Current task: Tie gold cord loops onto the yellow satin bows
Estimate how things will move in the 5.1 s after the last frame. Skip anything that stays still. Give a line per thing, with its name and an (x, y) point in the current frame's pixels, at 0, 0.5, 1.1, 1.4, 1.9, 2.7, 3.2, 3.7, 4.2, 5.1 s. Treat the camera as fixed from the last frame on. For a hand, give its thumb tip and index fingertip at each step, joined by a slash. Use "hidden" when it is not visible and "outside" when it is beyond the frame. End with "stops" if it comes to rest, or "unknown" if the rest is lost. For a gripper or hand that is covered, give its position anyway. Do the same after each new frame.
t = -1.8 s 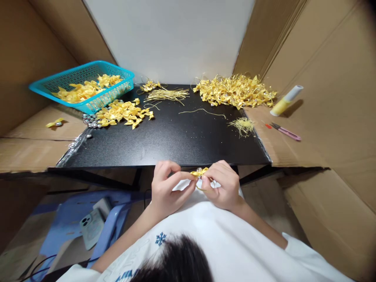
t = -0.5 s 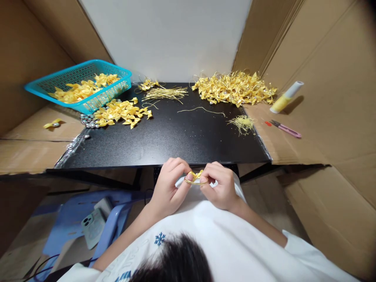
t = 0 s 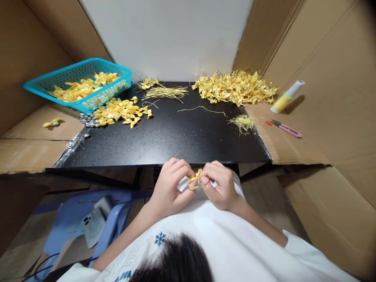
yellow satin bow with bell and cord loop: (196, 176) (197, 178) (197, 177) (197, 173) (195, 160) (198, 163) (196, 160) (199, 162) (199, 172) (203, 166)
pink thread snips: (287, 128) (287, 128) (287, 128) (287, 128) (287, 128) (287, 128) (287, 128) (282, 126) (226, 165) (220, 161)
left hand: (195, 180)/(192, 184) (194, 180)/(191, 187) (195, 181)/(193, 185) (197, 176)/(192, 182) (196, 162)/(192, 167) (195, 160)/(194, 162) (197, 162)/(197, 164) (202, 163)/(204, 158) (200, 173)/(205, 165) (206, 165)/(209, 156)
right hand: (201, 177)/(204, 188) (204, 180)/(207, 189) (202, 178)/(204, 185) (203, 175)/(205, 183) (198, 162)/(202, 165) (203, 159)/(208, 169) (249, 133)/(247, 132) (281, 125)/(282, 129) (219, 171)/(219, 163) (215, 165)/(215, 161)

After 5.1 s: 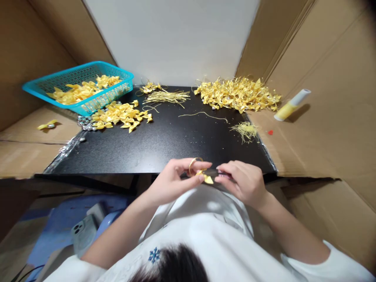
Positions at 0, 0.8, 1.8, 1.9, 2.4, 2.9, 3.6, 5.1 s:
yellow satin bow with bell and cord loop: (204, 177) (228, 138) (212, 190) (212, 187) (208, 180) (200, 167) (200, 158) (214, 156)
pink thread snips: (222, 173) (282, 134) (290, 141) stops
left hand: (207, 176)/(211, 166) (229, 143)/(224, 135) (213, 198)/(211, 196) (211, 187)/(206, 190) (208, 187)/(205, 186) (201, 165)/(192, 172) (198, 151)/(193, 166) (198, 145)/(202, 146)
right hand: (216, 176)/(217, 171) (276, 132)/(278, 136) (213, 178)/(213, 177) (213, 180)/(214, 177) (214, 185)/(217, 184) (206, 164)/(208, 179) (204, 155)/(206, 169) (225, 158)/(218, 161)

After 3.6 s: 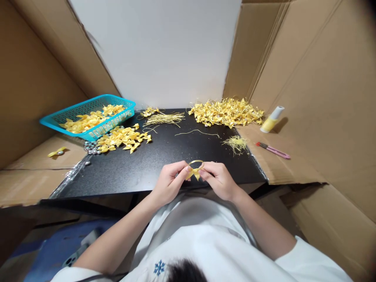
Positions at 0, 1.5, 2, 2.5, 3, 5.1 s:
yellow satin bow with bell and cord loop: (194, 173) (206, 170) (200, 183) hidden hidden hidden
pink thread snips: (276, 151) (276, 151) (276, 151) (276, 151) (276, 151) (248, 149)
length of gold cord: (197, 131) (197, 131) (197, 131) (197, 131) (208, 134) (234, 142)
left hand: (192, 167)/(189, 181) (191, 162)/(195, 162) (207, 174)/(203, 177) (173, 140)/(172, 139) (178, 134)/(177, 134) (230, 143)/(225, 146)
right hand: (198, 170)/(202, 183) (215, 172)/(210, 174) (208, 182)/(207, 183) (217, 120)/(217, 126) (182, 135)/(182, 132) (250, 144)/(244, 151)

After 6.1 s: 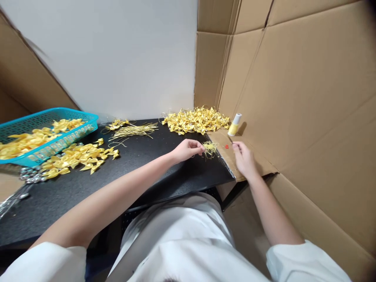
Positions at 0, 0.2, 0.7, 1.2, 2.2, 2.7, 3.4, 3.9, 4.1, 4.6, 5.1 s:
length of gold cord: (204, 151) (188, 146) (174, 137) (171, 158) (171, 161) stops
yellow satin bow: hidden hidden hidden hidden (130, 154) (158, 141) (158, 142) (160, 142) (160, 144) stops
left hand: (207, 150)/(202, 152) (192, 134)/(191, 135) (174, 123)/(171, 126) (162, 187)/(161, 190) (132, 153)/(129, 152) (160, 144)/(158, 138) (161, 147)/(158, 142) (161, 146)/(160, 138) (161, 146)/(161, 141) (162, 147)/(160, 139) (162, 147)/(161, 145)

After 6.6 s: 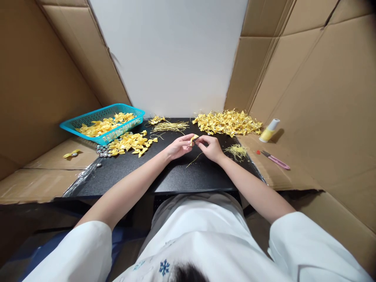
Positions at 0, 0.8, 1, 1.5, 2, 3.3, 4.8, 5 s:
length of gold cord: (197, 157) (197, 157) (197, 157) (197, 156) (198, 156) (209, 134) (201, 150) (201, 150)
left hand: (192, 144)/(193, 136) (192, 145)/(194, 138) (192, 143)/(193, 137) (194, 142)/(194, 136) (196, 147)/(198, 138) (196, 150)/(200, 143) (105, 162)/(99, 159) (101, 166)/(95, 167)
right hand: (197, 143)/(195, 145) (193, 144)/(193, 146) (193, 144)/(193, 145) (197, 139)/(197, 140) (196, 141)/(195, 143) (250, 104)/(246, 103) (203, 131)/(205, 133) (201, 132)/(204, 133)

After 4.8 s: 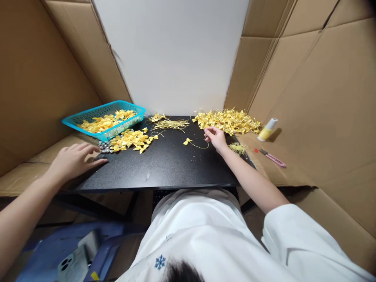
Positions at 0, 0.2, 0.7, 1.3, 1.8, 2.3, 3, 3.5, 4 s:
small silver bell: (101, 157) (101, 159) (189, 134) (196, 137) stops
left hand: (107, 158)/(101, 155) (103, 161)/(97, 162) (190, 132)/(188, 137) (197, 136)/(197, 137) (197, 138)/(197, 139) (197, 140)/(198, 138) (197, 140)/(197, 138) (197, 140)/(196, 139) (197, 139)/(194, 139)
right hand: (203, 128)/(204, 131) (201, 129)/(204, 131) (197, 135)/(199, 137) (194, 141)/(196, 142) (194, 141)/(197, 143) (195, 140)/(198, 143) (194, 140)/(199, 140) (194, 139)/(197, 138) (194, 142)/(197, 141)

